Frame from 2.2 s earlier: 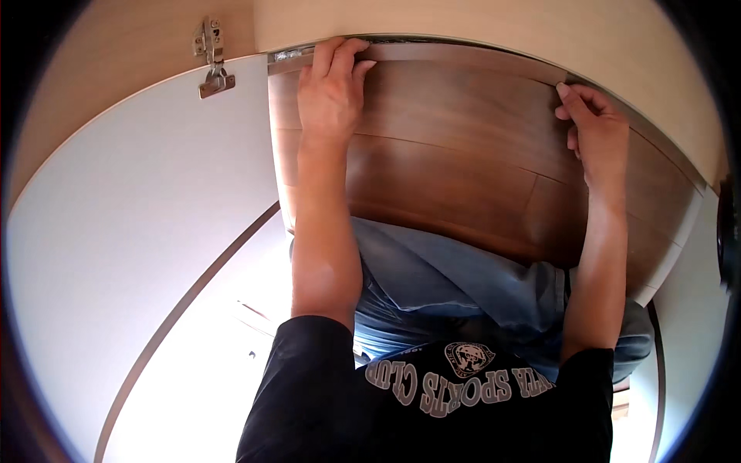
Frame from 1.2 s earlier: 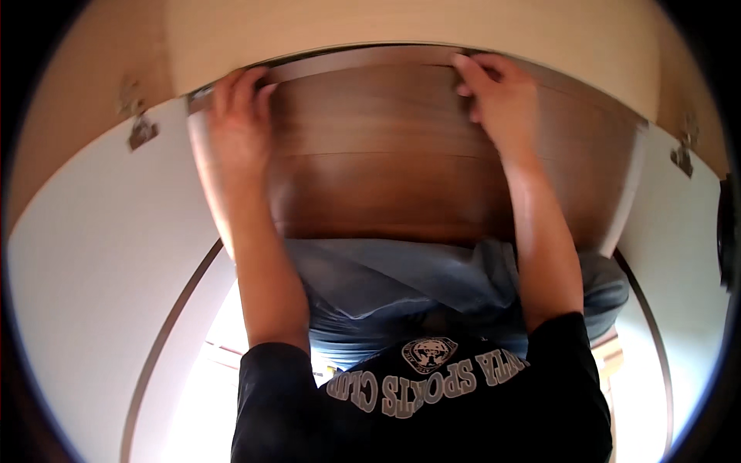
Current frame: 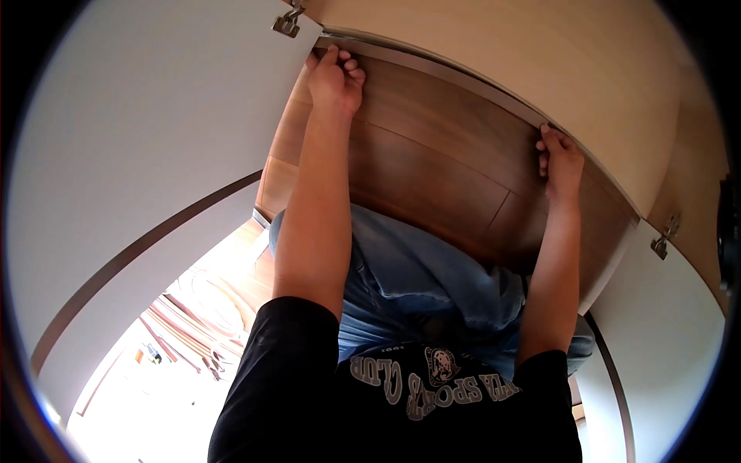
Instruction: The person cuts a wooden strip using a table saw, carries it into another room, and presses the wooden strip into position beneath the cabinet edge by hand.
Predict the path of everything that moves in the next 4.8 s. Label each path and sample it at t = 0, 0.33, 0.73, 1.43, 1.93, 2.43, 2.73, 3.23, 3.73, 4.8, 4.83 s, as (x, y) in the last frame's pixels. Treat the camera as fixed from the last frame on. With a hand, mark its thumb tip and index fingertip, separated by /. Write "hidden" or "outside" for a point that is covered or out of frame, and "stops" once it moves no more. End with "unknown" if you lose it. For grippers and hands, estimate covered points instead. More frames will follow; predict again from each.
brown wooden trim strip: (442, 72) (449, 74) (444, 63) (445, 61) (422, 51) (451, 57) (456, 62) (458, 63) (441, 62) (456, 64) (457, 69)
left hand: (334, 49)/(321, 42) (346, 48)/(331, 41) (330, 39)/(333, 39) (332, 33)/(330, 36) (325, 25)/(328, 29) (320, 26)/(325, 29) (358, 33)/(343, 27) (457, 100)/(437, 56) (457, 105)/(448, 64) (455, 112)/(456, 71) (458, 114)/(459, 74)
right hand: (545, 126)/(543, 133) (550, 133)/(547, 140) (548, 122)/(545, 131) (544, 120)/(542, 126) (547, 138)/(542, 134) (532, 129)/(541, 116) (536, 131)/(543, 121) (538, 135)/(546, 125) (482, 133)/(493, 100) (555, 163)/(569, 149) (558, 159)/(570, 147)

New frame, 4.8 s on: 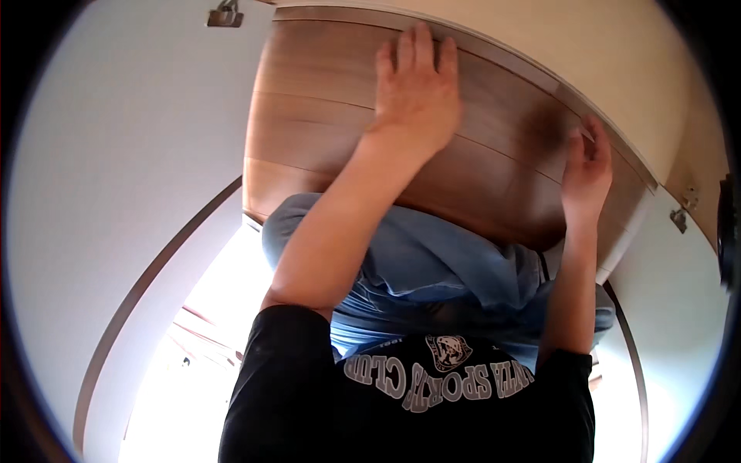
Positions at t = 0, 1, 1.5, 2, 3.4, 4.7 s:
brown wooden trim strip: (435, 31) (393, 40) (392, 52) (417, 42) (420, 42) (416, 59)
left hand: (444, 84)/(439, 37) (284, 84)/(275, 78) (284, 82)/(272, 77) (363, 35)/(378, 53) (357, 26)/(361, 34) (394, 40)/(395, 43)
right hand: (569, 128)/(582, 113) (525, 80)/(530, 82) (511, 76)/(513, 79) (548, 86)/(552, 73) (595, 80)/(574, 84) (619, 209)/(604, 198)

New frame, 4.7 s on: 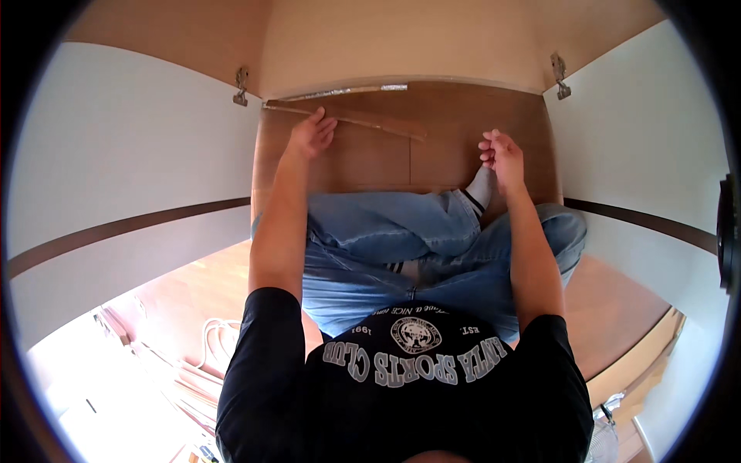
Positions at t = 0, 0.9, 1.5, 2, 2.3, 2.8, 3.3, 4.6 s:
brown wooden trim strip: (343, 118) (340, 73) (343, 56) stops
white cabinet door with a dark stripe: (643, 191) (643, 191) (643, 191) (643, 191) (643, 191) (643, 191) (643, 191) (676, 133)
left hand: (322, 106)/(326, 110) (319, 61)/(332, 75) (356, 78)/(357, 70) (409, 85)/(408, 92) (405, 79)/(405, 86) (401, 78)/(404, 80) (412, 77)/(410, 84) (397, 43)/(401, 50)
right hand: (494, 132)/(485, 137) (465, 122)/(457, 129) (459, 123)/(453, 130) (453, 127)/(449, 132) (452, 123)/(449, 131) (452, 123)/(449, 131) (482, 128)/(480, 125) (657, 216)/(663, 222)

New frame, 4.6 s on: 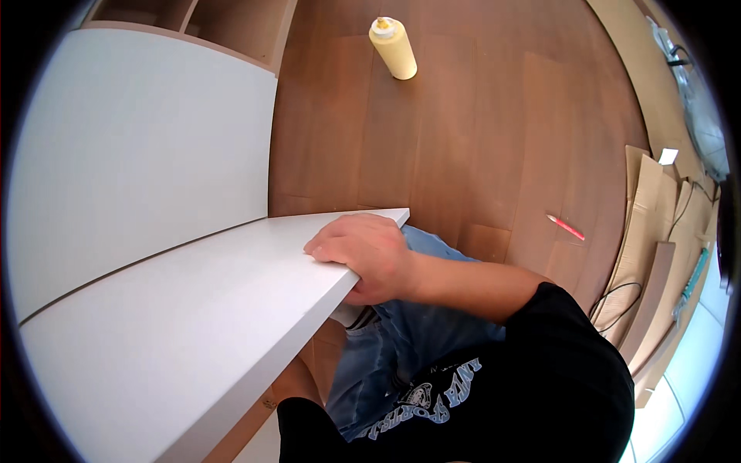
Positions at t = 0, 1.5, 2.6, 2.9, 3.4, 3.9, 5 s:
brown wooden trim strip: (280, 341) (280, 341) (280, 341) (280, 341) (280, 341) (280, 336) (310, 343)
white cabinet door with a dark stripe: (197, 324) (306, 208) (309, 216) (309, 212) (332, 220) stops
left hand: (269, 311)/(274, 310) (298, 317)/(303, 317) (298, 323)/(303, 320) (298, 326)/(303, 323) (309, 352)/(303, 345) (313, 369)/(309, 363) (305, 386)/(307, 379)
right hand: (314, 275)/(320, 252) (385, 236)/(396, 196) (396, 243)/(414, 183) (392, 239)/(412, 178) (431, 286)/(433, 266) (293, 333)/(277, 336) (294, 349)/(292, 344)

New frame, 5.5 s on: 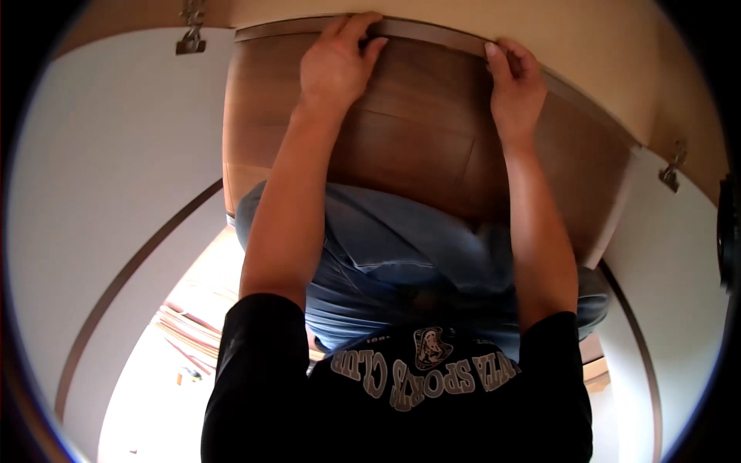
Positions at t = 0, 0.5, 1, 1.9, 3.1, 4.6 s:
brown wooden trim strip: (370, 25) (390, 21) (371, 19) (379, 15) (365, 22) (373, 53)
left hand: (380, 37)/(373, 19) (391, 30)/(387, 12) (386, 23)/(383, 11) (377, 19)/(375, 8) (283, 21)/(294, 23) (468, 36)/(459, 42)
right hand: (493, 46)/(497, 43) (515, 51)/(516, 44) (523, 60)/(521, 59) (505, 52)/(506, 49) (523, 56)/(510, 63) (559, 98)/(554, 95)

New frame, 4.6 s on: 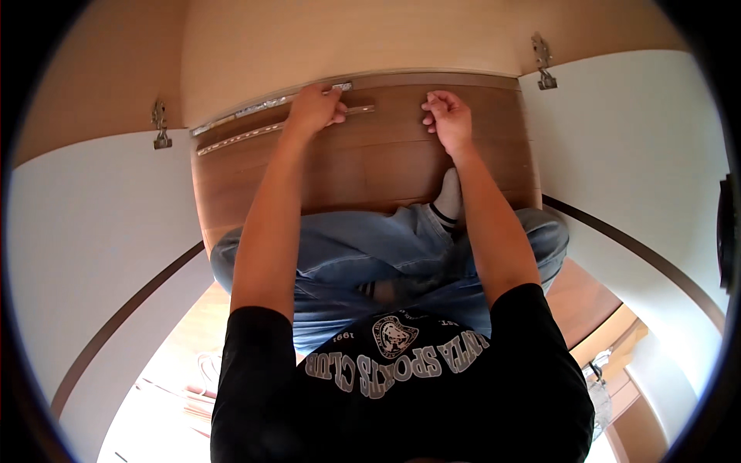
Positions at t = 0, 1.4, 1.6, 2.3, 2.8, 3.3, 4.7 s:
brown wooden trim strip: (278, 126) (279, 127) (272, 129) (262, 112) (272, 104) (269, 104) (278, 95)
left hand: (336, 87)/(336, 94) (293, 125)/(296, 107) (273, 132)/(277, 115) (256, 120)/(260, 108) (263, 111)/(268, 99) (261, 112)/(266, 100) (265, 103)/(270, 89)
right hand: (431, 97)/(429, 97) (430, 90)/(428, 75) (424, 91)/(421, 75) (424, 94)/(420, 80) (423, 89)/(419, 75) (421, 89)/(417, 76) (430, 79)/(430, 64)

